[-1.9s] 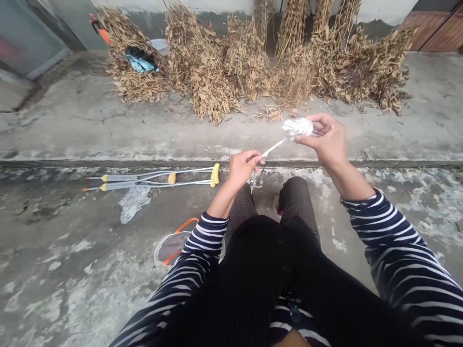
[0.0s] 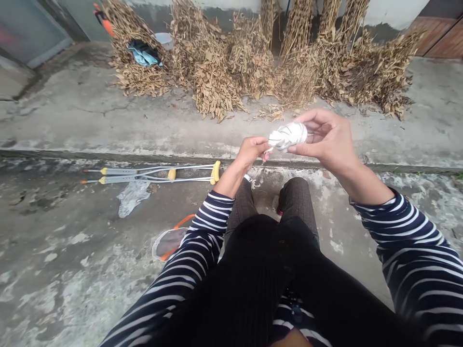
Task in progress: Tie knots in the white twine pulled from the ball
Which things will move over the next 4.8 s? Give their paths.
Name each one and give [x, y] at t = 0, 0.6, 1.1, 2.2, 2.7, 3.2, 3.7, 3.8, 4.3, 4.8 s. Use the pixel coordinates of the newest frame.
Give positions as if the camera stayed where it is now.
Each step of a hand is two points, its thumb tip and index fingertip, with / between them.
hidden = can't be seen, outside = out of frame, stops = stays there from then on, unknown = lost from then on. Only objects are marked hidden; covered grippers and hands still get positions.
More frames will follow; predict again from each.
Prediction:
white twine bundle: [289, 136] [299, 132] [309, 126] [287, 153] [297, 155] [310, 151] [298, 157] [290, 162] [287, 171] [281, 185]
left hand: [280, 144]/[274, 148] [288, 174]/[289, 176] [281, 169]/[278, 171] [282, 157]/[284, 157] [286, 159]/[287, 160] [284, 170]/[288, 172] [278, 178]/[278, 180] [278, 172]/[278, 174] [276, 160]/[280, 162] [272, 172]/[270, 174]
right hand: [283, 150]/[294, 125] [294, 144]/[303, 130] [299, 139]/[316, 121] [281, 162]/[293, 149] [293, 161]/[303, 153] [305, 157]/[314, 151] [298, 162]/[300, 154] [292, 167]/[291, 159] [285, 178]/[280, 165] [282, 190]/[274, 184]

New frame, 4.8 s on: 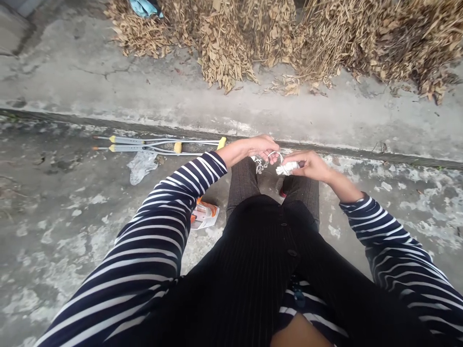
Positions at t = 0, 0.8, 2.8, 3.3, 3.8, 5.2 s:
white twine bundle: [288, 168] [301, 152] hidden hidden outside hidden
left hand: [279, 153]/[277, 155] [292, 154]/[297, 151] unknown
right hand: [289, 173]/[281, 166] [303, 156]/[298, 143] unknown

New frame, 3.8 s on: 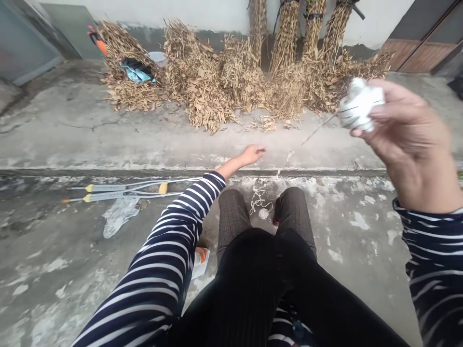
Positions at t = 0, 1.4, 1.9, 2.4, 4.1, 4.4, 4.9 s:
white twine bundle: [361, 105] hidden hidden [357, 70] hidden [295, 140] [292, 159]
left hand: [266, 155]/[266, 155] [246, 138]/[242, 143] [252, 167]/[255, 171] [265, 134]/[270, 126] [257, 158]/[259, 157] [283, 147]/[287, 136] [287, 155]/[287, 153]

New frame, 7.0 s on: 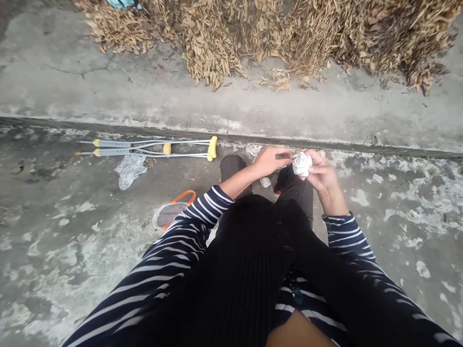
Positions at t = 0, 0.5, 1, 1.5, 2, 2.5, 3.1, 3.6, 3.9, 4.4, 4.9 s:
white twine bundle: [302, 164] [304, 163] [301, 163] [296, 167] [302, 157] [299, 160] [325, 145] [319, 156] [315, 148] [307, 158] [303, 159]
left hand: [296, 162]/[293, 159] [290, 159]/[287, 160] [283, 165]/[282, 167] [290, 152]/[282, 156] [300, 142]/[293, 147] [291, 150]/[288, 151] [297, 153]/[293, 157] [293, 160]/[287, 164] [302, 150]/[309, 140] [295, 159]/[300, 161] [295, 155]/[299, 156]
right hand: [305, 170]/[305, 156] [307, 167]/[304, 155] [304, 168]/[301, 154] [299, 174]/[298, 159] [303, 168]/[303, 138] [300, 170]/[299, 152] [326, 152]/[327, 133] [320, 165]/[321, 147] [315, 155]/[318, 138] [307, 163]/[308, 149] [306, 165]/[305, 150]

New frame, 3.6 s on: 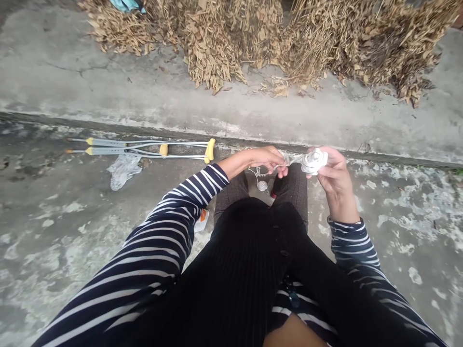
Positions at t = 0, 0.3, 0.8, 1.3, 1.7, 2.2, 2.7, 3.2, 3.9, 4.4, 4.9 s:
white twine bundle: [315, 161] [310, 153] [303, 163] [299, 164] [298, 161] [290, 161] [290, 160] [297, 154] [319, 136] [324, 132] [300, 143]
left hand: [289, 165]/[283, 168] [298, 155]/[304, 146] [292, 164]/[296, 165] [291, 159]/[295, 161] [292, 148]/[297, 150] [283, 151]/[290, 151] [281, 147]/[286, 150] [293, 140]/[296, 143] [300, 133]/[304, 135] [297, 132]/[297, 140] [296, 121]/[302, 122]
right hand: [315, 170]/[316, 152] [310, 160]/[313, 144] [303, 168]/[304, 154] [302, 170]/[301, 155] [297, 170]/[302, 148] [290, 171]/[292, 152] [290, 169]/[290, 148] [298, 164]/[295, 145] [319, 145]/[317, 128] [326, 139]/[321, 124] [302, 155]/[300, 135]

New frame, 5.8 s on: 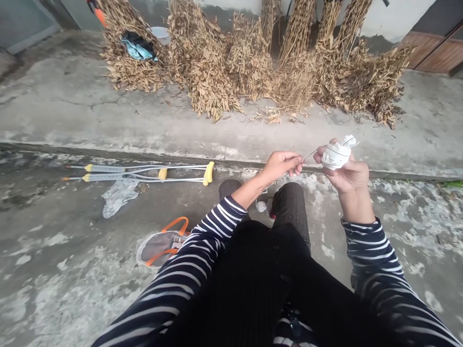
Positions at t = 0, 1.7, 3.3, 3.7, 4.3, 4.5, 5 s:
white twine bundle: [337, 154] [447, 115] [420, 124] [379, 117] [320, 139] [314, 144] [310, 167]
left hand: [307, 158]/[303, 165] [248, 91]/[252, 99] [273, 131]/[275, 137] unknown
right hand: [341, 162]/[328, 146] [447, 133]/[457, 96] [414, 148]/[416, 113] [381, 133]/[376, 113] [321, 147]/[312, 129] [314, 151]/[311, 131] [311, 172]/[297, 158]

